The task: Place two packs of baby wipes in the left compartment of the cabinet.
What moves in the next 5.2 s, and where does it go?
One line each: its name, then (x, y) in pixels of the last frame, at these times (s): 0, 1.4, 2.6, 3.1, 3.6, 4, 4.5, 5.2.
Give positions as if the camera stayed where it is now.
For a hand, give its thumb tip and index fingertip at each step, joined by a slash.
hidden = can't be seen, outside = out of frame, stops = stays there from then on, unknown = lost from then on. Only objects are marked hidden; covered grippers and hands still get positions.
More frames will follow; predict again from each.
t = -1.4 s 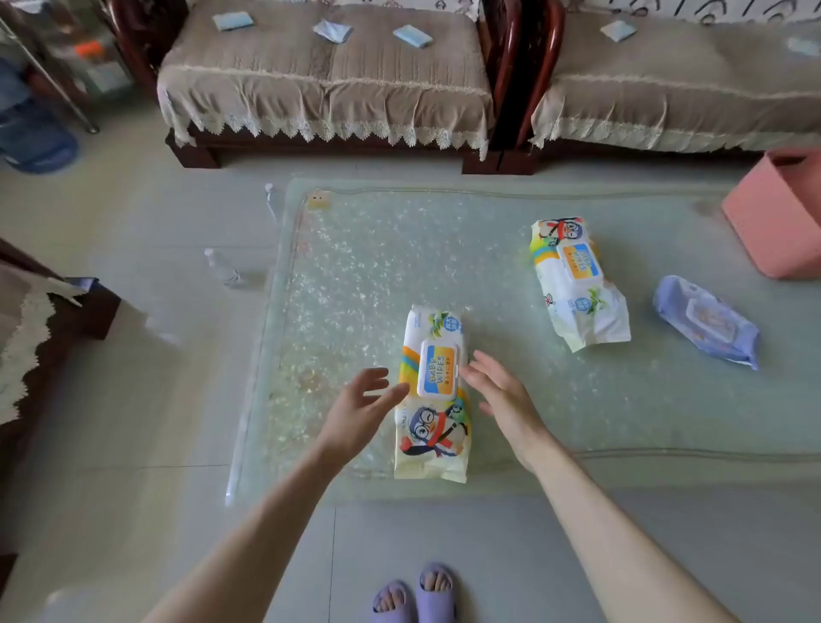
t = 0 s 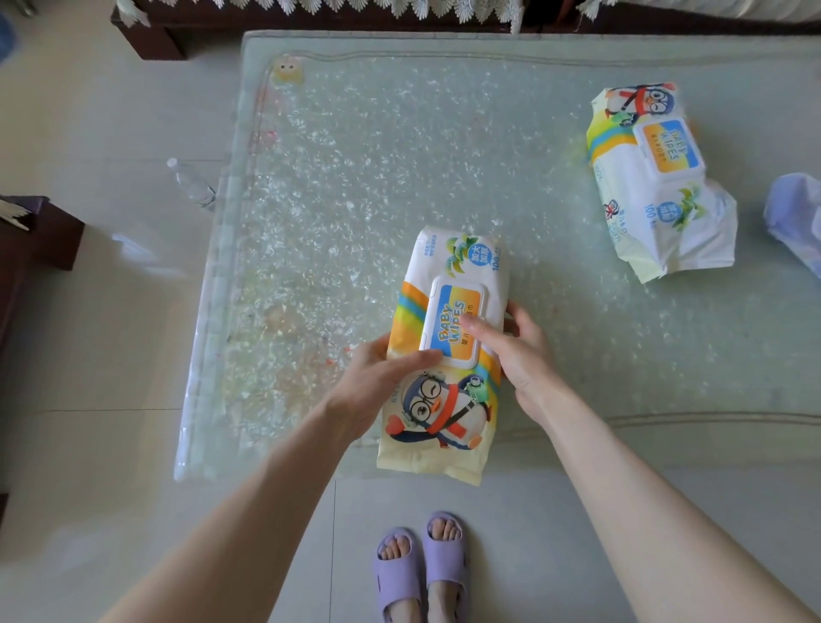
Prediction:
yellow-ended penguin baby wipes pack: (445, 353) outside (439, 504) (441, 497) (434, 527) (392, 563) (354, 571) (360, 562)
white cabinet door with knob: hidden (327, 447) (327, 447) (326, 448) (325, 491) (297, 527) (260, 523) (250, 522)
left hand: (438, 357)/(437, 348) outside (414, 485)/(407, 460) (389, 437)/(381, 442) (372, 498)/(367, 495) (313, 559)/(313, 542) (255, 572)/(261, 549) (263, 566)/(248, 548)
right hand: (457, 316)/(476, 300) outside (445, 481)/(451, 464) (446, 478)/(453, 456) (436, 504)/(442, 481) (389, 541)/(395, 510) (350, 550)/(353, 519) (356, 543)/(359, 510)

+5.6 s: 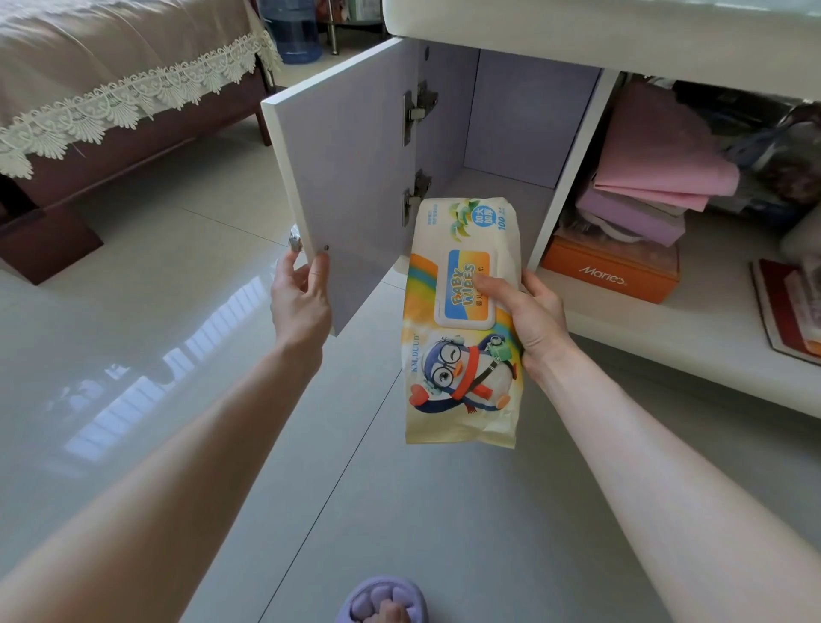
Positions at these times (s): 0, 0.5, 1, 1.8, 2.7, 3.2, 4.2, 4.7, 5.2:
yellow-ended penguin baby wipes pack: (462, 319) (466, 312) (463, 269) (468, 210) (467, 199) (465, 189) (465, 182) stops
left hand: (320, 250)/(309, 239) (415, 310)/(404, 319) (451, 286)/(437, 282) (460, 220)/(447, 218) (458, 240)/(441, 226) (458, 225)/(436, 215) (458, 226)/(444, 213) (458, 226)/(447, 216) (455, 232)/(439, 231)
right hand: (472, 280)/(485, 268) (476, 276)/(490, 265) (471, 242)/(489, 242) (476, 197)/(485, 200) (469, 227)/(484, 214) (468, 213)/(482, 202) (470, 208)/(482, 198) (473, 213)/(488, 204) (481, 216)/(495, 213)

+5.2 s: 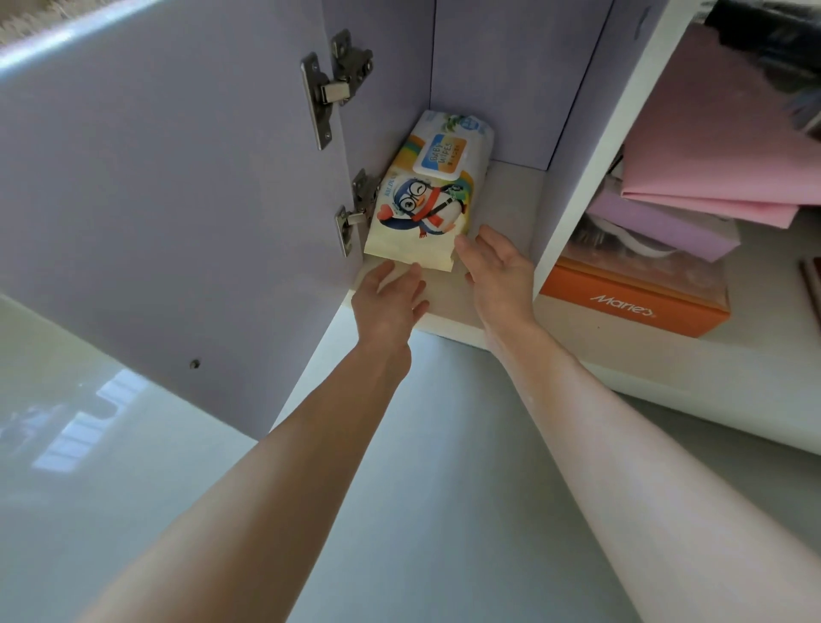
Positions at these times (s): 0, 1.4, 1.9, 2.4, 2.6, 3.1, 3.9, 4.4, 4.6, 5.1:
white penguin baby wipes pack: hidden outside outside outside outside outside hidden hidden hidden (460, 220)

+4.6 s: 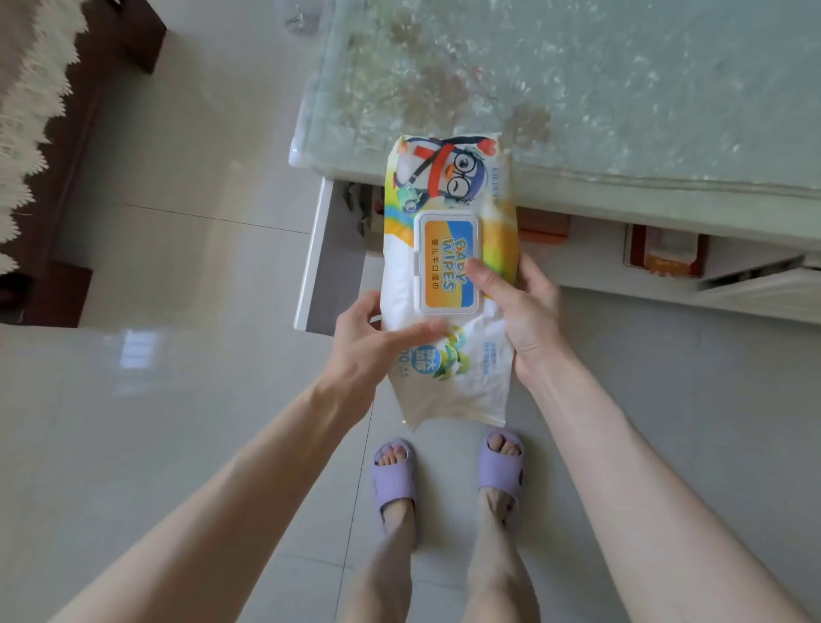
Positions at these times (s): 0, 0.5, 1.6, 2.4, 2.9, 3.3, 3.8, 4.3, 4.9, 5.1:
white penguin baby wipes pack: (449, 276) (421, 323) (405, 239) (406, 218) (405, 215) (403, 206) (401, 192) (400, 189) (397, 178) (396, 177)
left hand: (444, 334)/(417, 305) (421, 366)/(400, 337) (397, 250)/(383, 237) (417, 255)/(391, 222) (405, 244)/(380, 232) (412, 241)/(389, 217) (404, 220)/(389, 205) (411, 217)/(399, 200) (406, 200)/(397, 185) (405, 200)/(396, 183)
right hand: (464, 267)/(473, 247) (432, 316)/(440, 294) (410, 233)/(415, 214) (414, 205)/(436, 175) (411, 228)/(430, 190) (410, 213)/(428, 178) (407, 207)/(426, 171) (410, 206)/(425, 172) (405, 193)/(419, 162) (406, 192)/(419, 160)

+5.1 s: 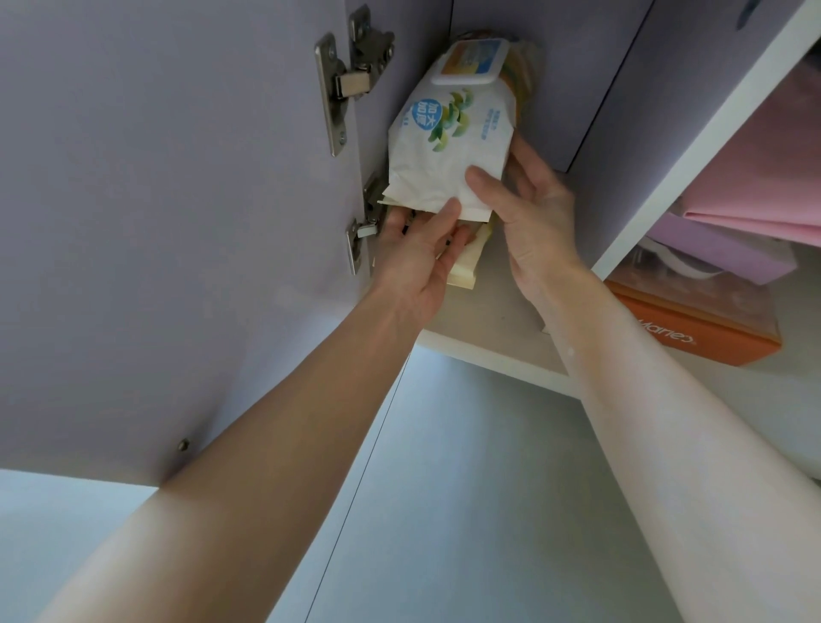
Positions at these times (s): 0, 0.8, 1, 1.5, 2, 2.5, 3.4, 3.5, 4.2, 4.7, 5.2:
white penguin baby wipes pack: (457, 122) outside stops
left hand: (458, 204)/(442, 179) (478, 246)/(449, 230) (533, 241)/(484, 225) unknown
right hand: (463, 183)/(496, 145) (497, 189)/(514, 179) (547, 177)/(557, 162) unknown

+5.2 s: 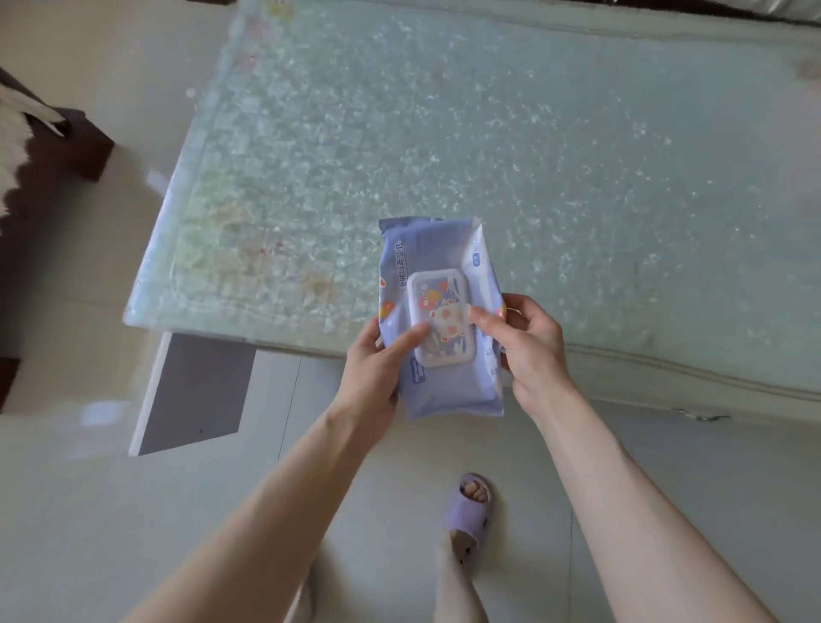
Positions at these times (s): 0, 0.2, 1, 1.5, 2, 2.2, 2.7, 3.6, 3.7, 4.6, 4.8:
purple wipes pack: (440, 316) (347, 347) (244, 423) (280, 365) (273, 322) (272, 319) (265, 306) (258, 282) (258, 283) (258, 272) (258, 273)
left hand: (426, 330)/(420, 307) (327, 392)/(324, 356) (225, 465)/(222, 437) (267, 389)/(259, 375) (265, 349)/(256, 336) (265, 345)/(255, 331) (272, 344)/(267, 333) (263, 312)/(263, 302) (266, 313)/(263, 303) (265, 303)/(261, 290) (260, 302)/(260, 290)
right hand: (466, 312)/(484, 301) (370, 347)/(389, 337) (260, 423)/(273, 414) (291, 365)/(301, 359) (285, 324)/(295, 319) (282, 322)/(292, 318) (277, 304)/(288, 300) (271, 306)/(285, 282) (273, 309)/(287, 284) (274, 296)/(287, 274) (273, 301)/(286, 277)

